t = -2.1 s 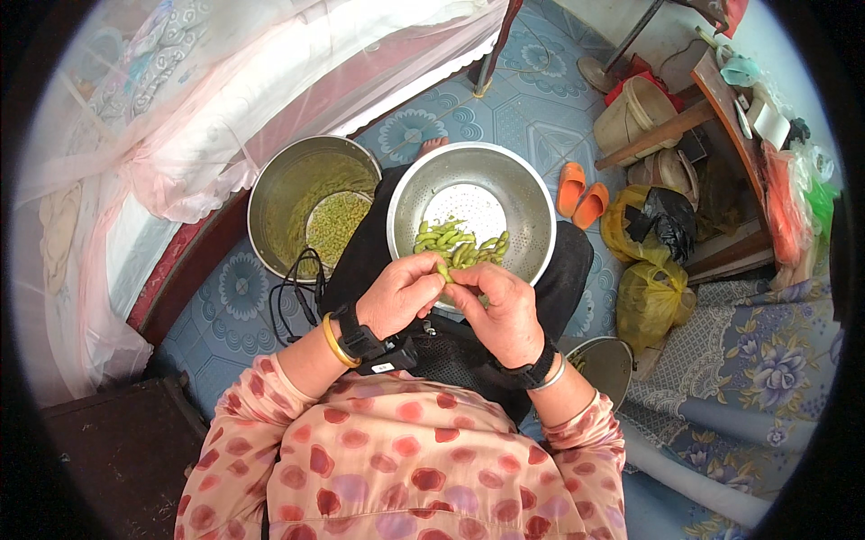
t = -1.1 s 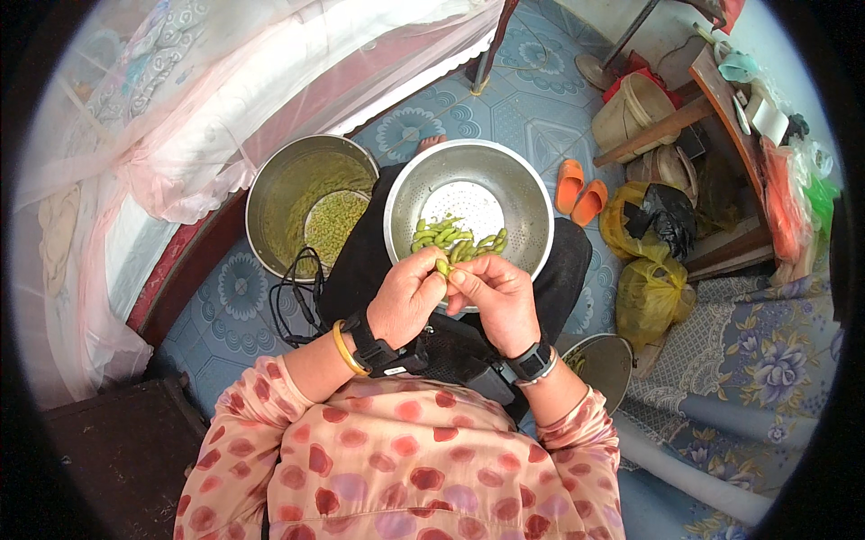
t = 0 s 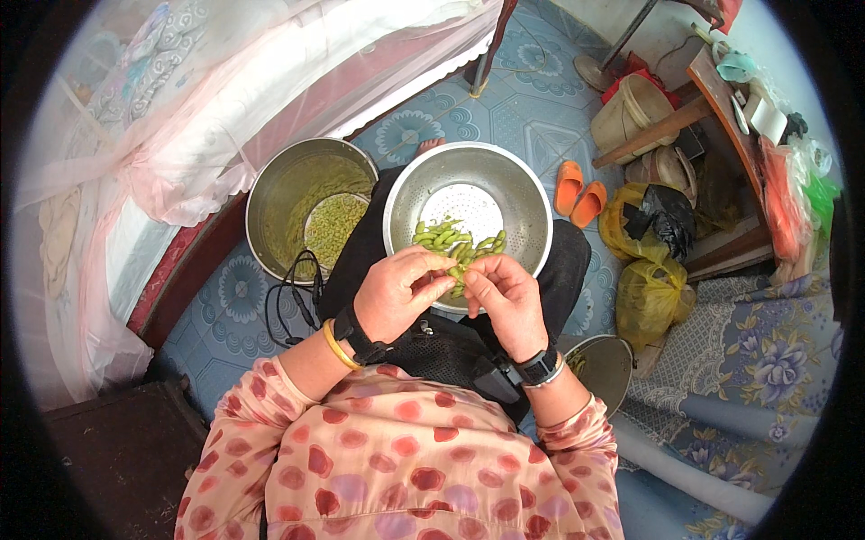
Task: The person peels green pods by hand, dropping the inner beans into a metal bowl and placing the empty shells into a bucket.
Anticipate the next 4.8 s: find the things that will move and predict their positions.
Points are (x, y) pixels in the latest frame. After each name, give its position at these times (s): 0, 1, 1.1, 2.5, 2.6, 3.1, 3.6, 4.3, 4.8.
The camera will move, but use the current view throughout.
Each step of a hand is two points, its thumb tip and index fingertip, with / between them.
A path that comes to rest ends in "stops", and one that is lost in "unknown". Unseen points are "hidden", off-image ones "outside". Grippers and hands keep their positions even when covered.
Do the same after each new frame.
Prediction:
green soybean pod: (457, 273) (460, 283) (460, 283) (456, 278) (457, 282) (446, 282) (571, 299) hidden hidden
left hand: (447, 285)/(450, 267) (449, 285)/(456, 285) (448, 282)/(457, 283) (451, 278)/(455, 296) (449, 282)/(454, 295) (449, 292)/(458, 286) (419, 256)/(411, 277) (413, 256)/(424, 256) (411, 250)/(426, 255)
right hand: (470, 273)/(467, 276) (465, 293)/(460, 288) (464, 292)/(458, 289) (468, 288)/(456, 279) (473, 287)/(456, 281) (462, 290)/(451, 279) (583, 305)/(579, 297) (542, 288)/(541, 279) (492, 240)/(491, 240)

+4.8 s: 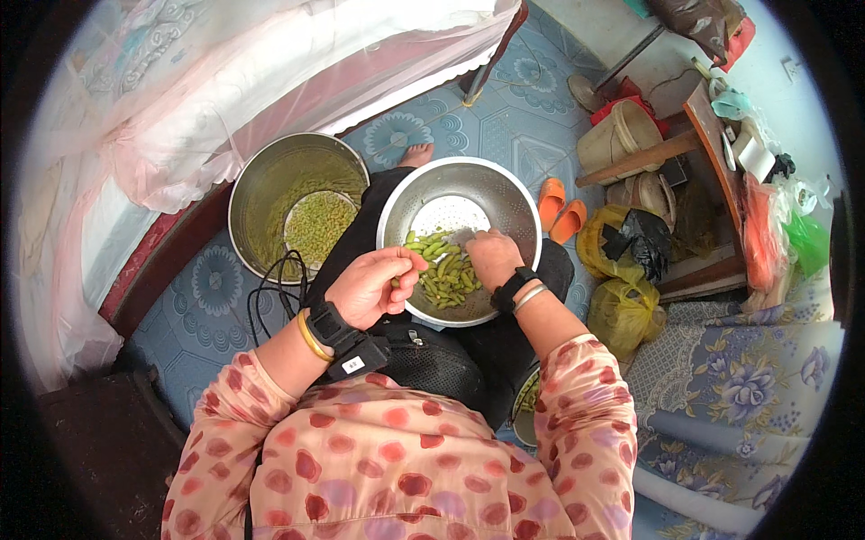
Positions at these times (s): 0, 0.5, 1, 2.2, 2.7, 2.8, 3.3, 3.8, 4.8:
green soybean pod: hidden hidden (454, 283) (450, 319) (448, 313) (447, 313) (458, 313) stops
left hand: (407, 261)/(421, 268) (412, 267)/(426, 273) (445, 302)/(444, 296) (447, 328)/(445, 334) (446, 319)/(447, 327) (443, 320)/(447, 327) (455, 325)/(454, 327) (452, 326)/(446, 311) (450, 321)/(449, 310)
right hand: (478, 253)/(476, 253) (478, 263)/(478, 260) (462, 293)/(464, 287) (454, 345)/(463, 329) (452, 337)/(459, 325) (450, 337)/(458, 323) (473, 322)/(466, 320) (463, 327)/(462, 318) (477, 325)/(462, 318)

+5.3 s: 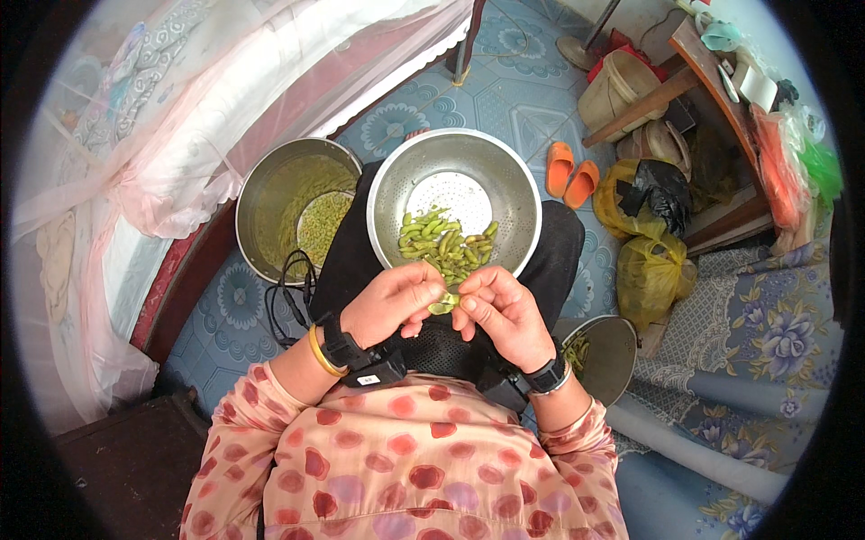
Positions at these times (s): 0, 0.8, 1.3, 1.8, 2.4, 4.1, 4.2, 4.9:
green soybean pod: (445, 304) (451, 290) (455, 297) (443, 305) (451, 293) (507, 304) (514, 303) (615, 338)
left hand: (433, 288)/(438, 300) (445, 294)/(443, 298) (449, 308)/(446, 304) (443, 299)/(444, 297) (449, 306)/(451, 284) (251, 184)/(287, 178) (249, 184)/(286, 177) (306, 212)/(330, 201)
right hand: (468, 301)/(462, 291) (456, 301)/(453, 288) (472, 289)/(461, 295) (460, 301)/(453, 302) (460, 295)/(458, 300) (524, 300)/(523, 295) (530, 299)/(529, 294) (622, 343)/(622, 339)

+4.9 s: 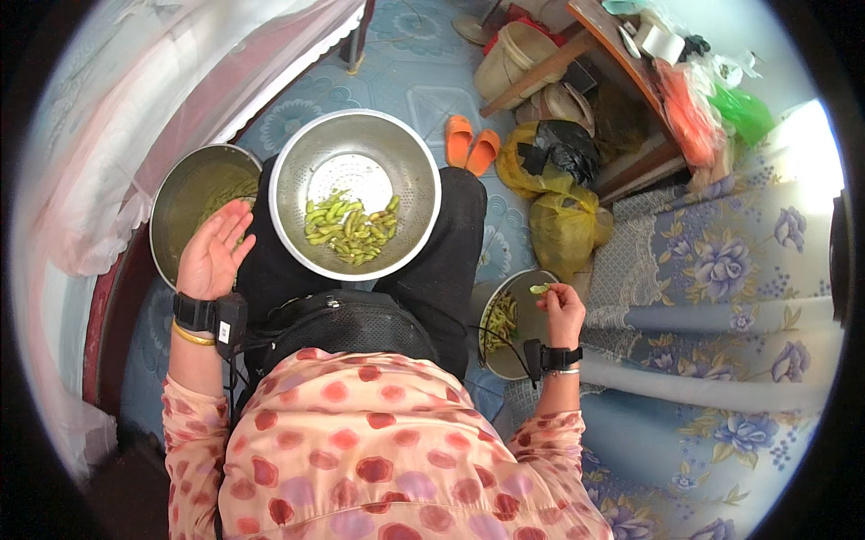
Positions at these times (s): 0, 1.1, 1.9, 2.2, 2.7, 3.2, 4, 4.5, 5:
green soybean pod: hidden hidden hidden hidden hidden hidden hidden (357, 188) (352, 245)
left hand: (214, 217)/(235, 202) (287, 226)/(293, 227) (290, 233)/(294, 222) (290, 233)/(294, 222) (288, 231)/(291, 220) (288, 234)/(291, 222) (288, 234)/(293, 225) (266, 216)/(271, 201) (342, 240)/(345, 246)
right hand: (548, 293)/(546, 289) (474, 265)/(475, 262) (324, 220)/(315, 211) (348, 236)/(341, 234) (353, 220)/(350, 215) (338, 222)/(332, 215) (354, 218)/(356, 214) (361, 200)/(365, 188) (351, 257)/(352, 235)

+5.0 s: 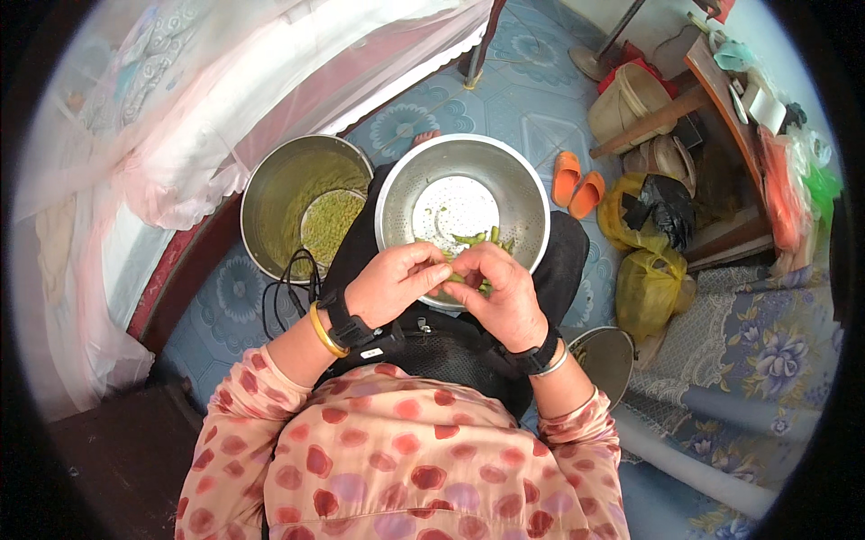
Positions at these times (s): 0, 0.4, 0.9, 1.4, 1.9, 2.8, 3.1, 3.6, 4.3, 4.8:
left hand: (446, 270)/(447, 275) (444, 276)/(450, 286) (442, 281)/(445, 286) (449, 279)/(447, 291) (445, 278)/(447, 294) (443, 283)/(439, 289) (448, 287)/(443, 289) stops
right hand: (451, 288)/(458, 267) (458, 297)/(462, 274) (468, 287)/(464, 261) (467, 293)/(472, 277) (472, 296)/(469, 275) (455, 289)/(454, 279) (461, 282)/(458, 280) (474, 279)/(472, 286) (459, 292)/(463, 280) (460, 297)/(462, 289)

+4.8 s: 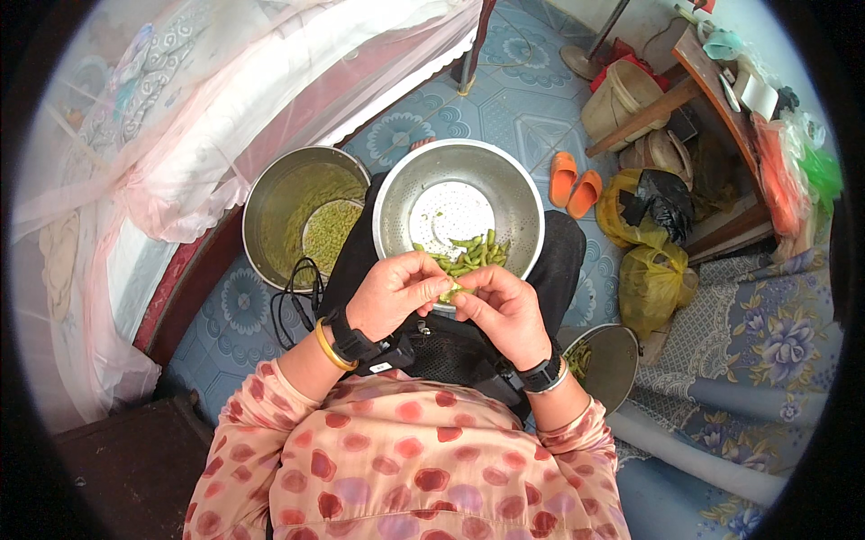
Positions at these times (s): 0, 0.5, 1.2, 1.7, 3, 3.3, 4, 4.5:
green soybean pod: (453, 293) (458, 280) (544, 281) hidden hidden hidden hidden hidden
green soybean pod: hidden hidden hidden hidden (448, 250) (446, 264) (438, 267) (430, 263)
left hand: (447, 282)/(446, 289) (451, 297)/(444, 284) (395, 256)/(399, 274) (395, 237)/(416, 241) (435, 258)/(441, 265) (435, 260)/(436, 277) (438, 274)/(442, 281) (430, 272)/(432, 280)
right hand: (457, 298)/(459, 290) (465, 294)/(471, 291) (550, 290)/(548, 280) (606, 351)/(607, 351) (467, 243)/(459, 249) (451, 278)/(453, 265) (447, 287)/(455, 274) (439, 280)/(438, 275)

